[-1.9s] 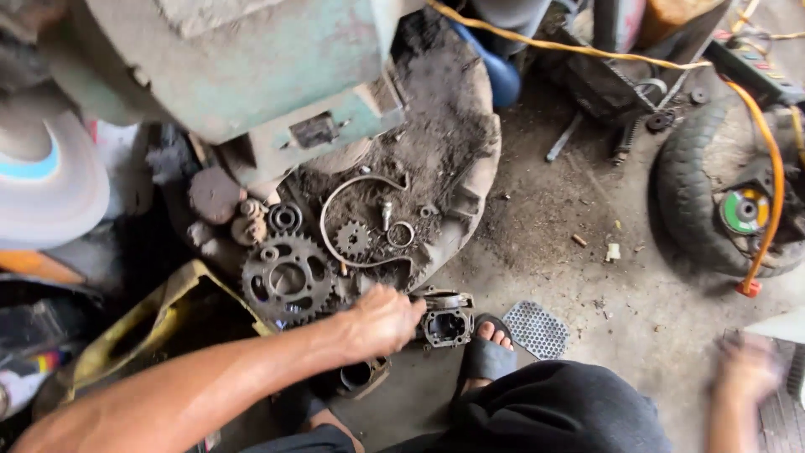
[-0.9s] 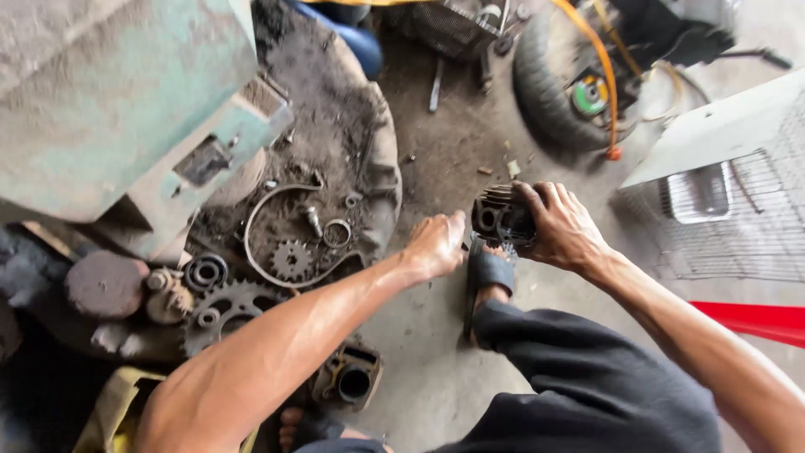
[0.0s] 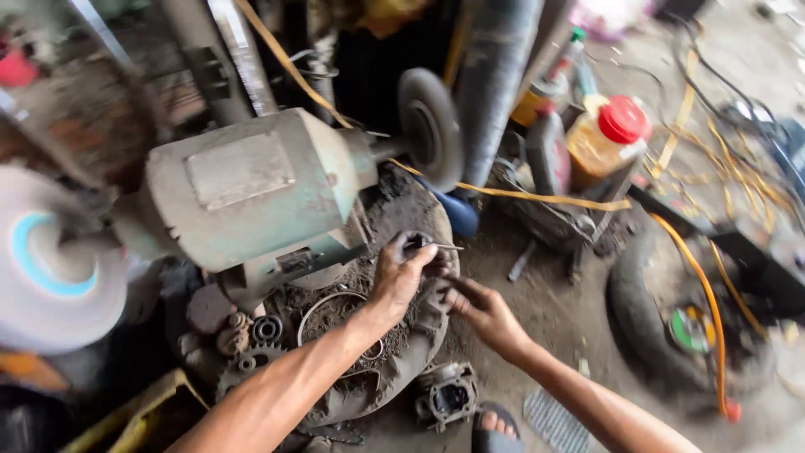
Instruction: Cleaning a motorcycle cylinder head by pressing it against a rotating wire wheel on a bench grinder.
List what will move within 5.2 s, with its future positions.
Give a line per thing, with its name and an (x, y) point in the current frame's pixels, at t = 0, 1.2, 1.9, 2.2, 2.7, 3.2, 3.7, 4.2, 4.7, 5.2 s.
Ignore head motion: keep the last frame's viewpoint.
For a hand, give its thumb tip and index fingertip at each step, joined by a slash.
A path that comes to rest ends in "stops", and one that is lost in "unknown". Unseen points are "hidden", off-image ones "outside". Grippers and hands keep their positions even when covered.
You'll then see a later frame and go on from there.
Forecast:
steel engine valve: (439, 245) (413, 201) (415, 203) (417, 199) (426, 197) (425, 199) (428, 200) (425, 201) (429, 198) (429, 207)
left hand: (435, 246)/(431, 240) (409, 212)/(412, 204) (409, 205)/(416, 204) (405, 203)/(417, 209) (419, 218)/(412, 204) (412, 212)/(425, 223) (419, 221)/(410, 205) (414, 214)/(410, 210) (428, 212)/(414, 198) (422, 211)/(416, 195)
right hand: (443, 308)/(441, 275) (418, 198)/(423, 194) (414, 191)/(417, 194) (413, 190)/(414, 195) (417, 195)/(420, 195) (419, 195)/(421, 192) (417, 195)/(422, 193) (421, 196)/(426, 197) (429, 195)/(431, 192) (436, 205)/(441, 202)

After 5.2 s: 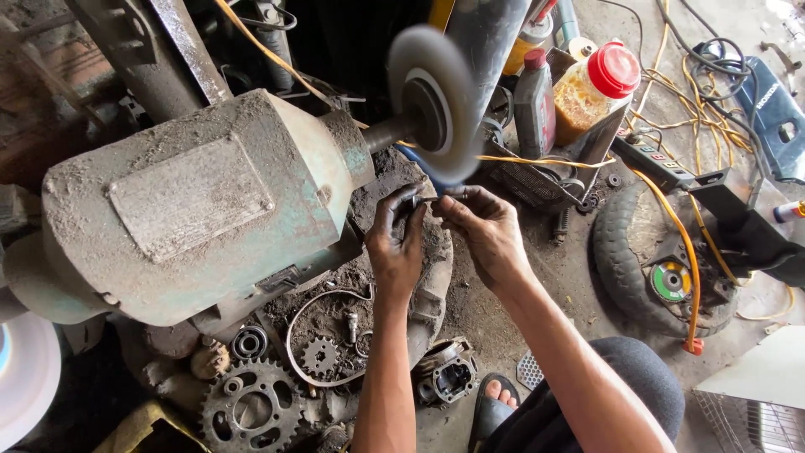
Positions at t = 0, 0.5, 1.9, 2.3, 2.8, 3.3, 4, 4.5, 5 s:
steel engine valve: (430, 200) (438, 189) (434, 182) (434, 183) (437, 184) (436, 188) (439, 185) (442, 192) (437, 182)
left hand: (422, 205)/(413, 186) (428, 202)/(424, 190) (421, 191)/(419, 183) (424, 190)/(421, 183) (430, 192)/(429, 187) (424, 198)/(422, 192) (427, 192)/(428, 187) (430, 200)/(429, 198) (423, 190)/(424, 183)
right hand: (440, 199)/(443, 193) (455, 198)/(450, 191) (450, 192)/(444, 197) (445, 188)/(440, 200) (450, 186)/(443, 193) (450, 200)/(446, 194) (453, 188)/(444, 197) (460, 201)/(454, 194) (451, 190)/(441, 197)

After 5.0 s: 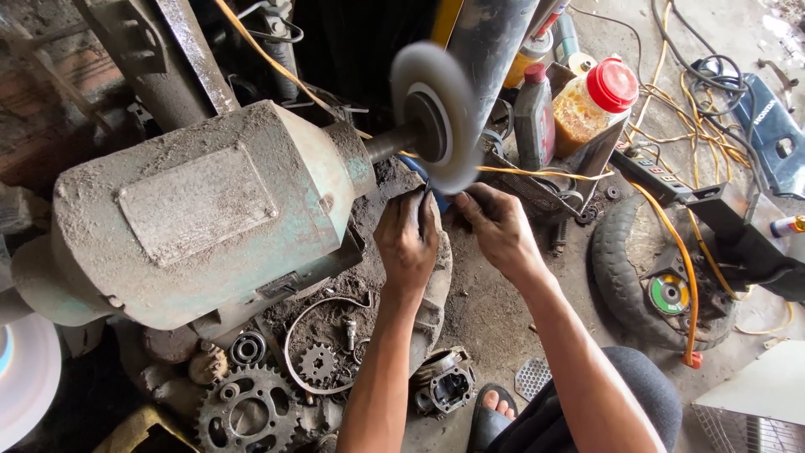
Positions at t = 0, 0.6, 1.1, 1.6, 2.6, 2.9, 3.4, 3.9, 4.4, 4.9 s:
steel engine valve: (440, 189) (450, 193) (444, 197) (441, 190) (444, 195) (443, 191) (448, 203) (445, 208) (434, 194) (437, 192)
left hand: (427, 197)/(428, 190) (439, 202)/(439, 196) (432, 206)/(430, 201) (430, 199)/(429, 193) (433, 208)/(431, 198) (432, 201)/(429, 193) (430, 212)/(431, 205) (432, 228)/(431, 217) (440, 217)/(450, 207) (440, 210)/(454, 209)
right hand: (454, 196)/(445, 203) (467, 194)/(456, 199) (460, 202)/(453, 201) (459, 195)/(448, 201) (465, 208)/(459, 198) (459, 199)/(451, 194) (461, 217)/(452, 210) (429, 217)/(429, 209) (430, 202)/(428, 194) (431, 196)/(433, 194)

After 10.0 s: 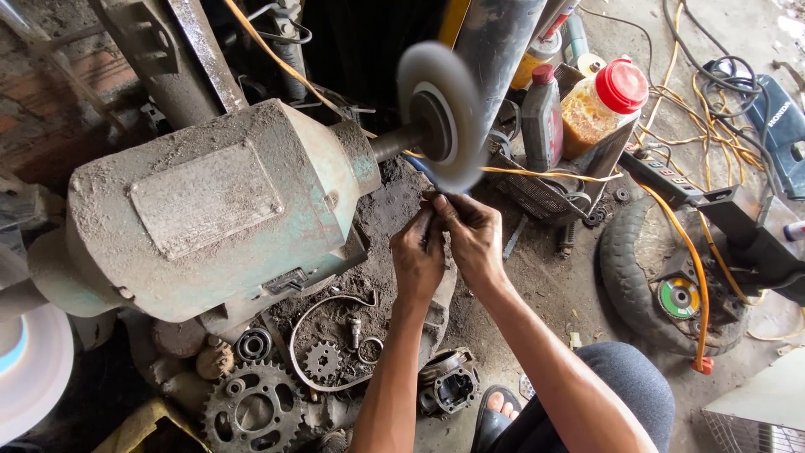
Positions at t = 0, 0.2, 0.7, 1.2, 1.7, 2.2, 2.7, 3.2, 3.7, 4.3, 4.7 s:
steel engine valve: (431, 195) (433, 195) (442, 198) (432, 185) (455, 204) (432, 198) (436, 198) (468, 279) (443, 301) (556, 300) (467, 440)
steel engine valve: (425, 237) (426, 236) hidden hidden hidden (420, 233) (425, 236) (429, 304) (379, 332) hidden hidden
left hand: (439, 216)/(448, 218) (441, 217)/(449, 218) (451, 220)/(461, 216) (435, 218)/(446, 210) (449, 223)/(457, 212) (437, 219)/(443, 215) (443, 219)/(450, 213) (458, 272)/(458, 253) (416, 318)/(412, 302) (351, 398)/(357, 360) (366, 389)/(341, 333)
right hand: (433, 197)/(428, 190) (433, 195)/(428, 191) (437, 197)/(434, 197) (420, 193)/(419, 191) (444, 211)/(436, 199) (432, 202)/(428, 196) (436, 198)/(431, 193) (463, 285)/(456, 253) (451, 320)/(449, 274) (569, 328)/(562, 303) (471, 444)/(464, 442)

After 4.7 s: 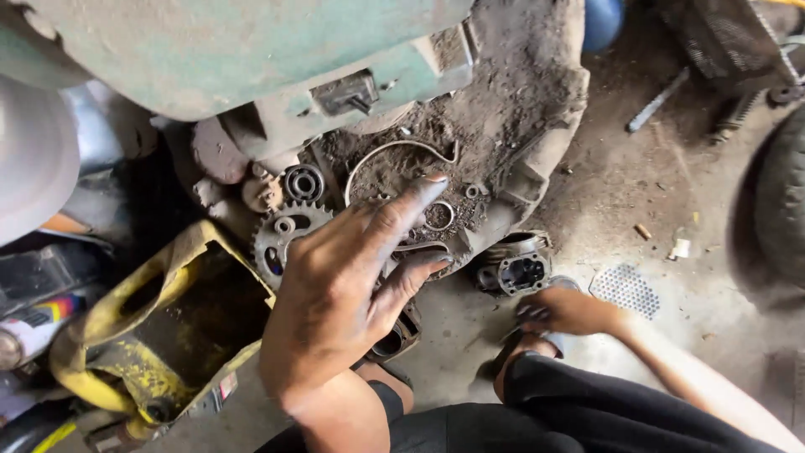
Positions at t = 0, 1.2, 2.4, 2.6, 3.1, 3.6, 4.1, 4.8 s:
motorcycle cylinder head: (517, 266) (662, 146) outside outside (603, 20) (626, 53) outside outside
left hand: (447, 264)/(428, 183) (622, 233)/(616, 69) outside outside (666, 18)/outside (592, 102)/(586, 32) (582, 10)/(571, 3) (567, 4)/(558, 2)
right hand: (525, 327)/(516, 322) (676, 212)/(766, 78) outside (610, 1)/outside outside (594, 126)/outside (592, 69)/outside (580, 65)/outside

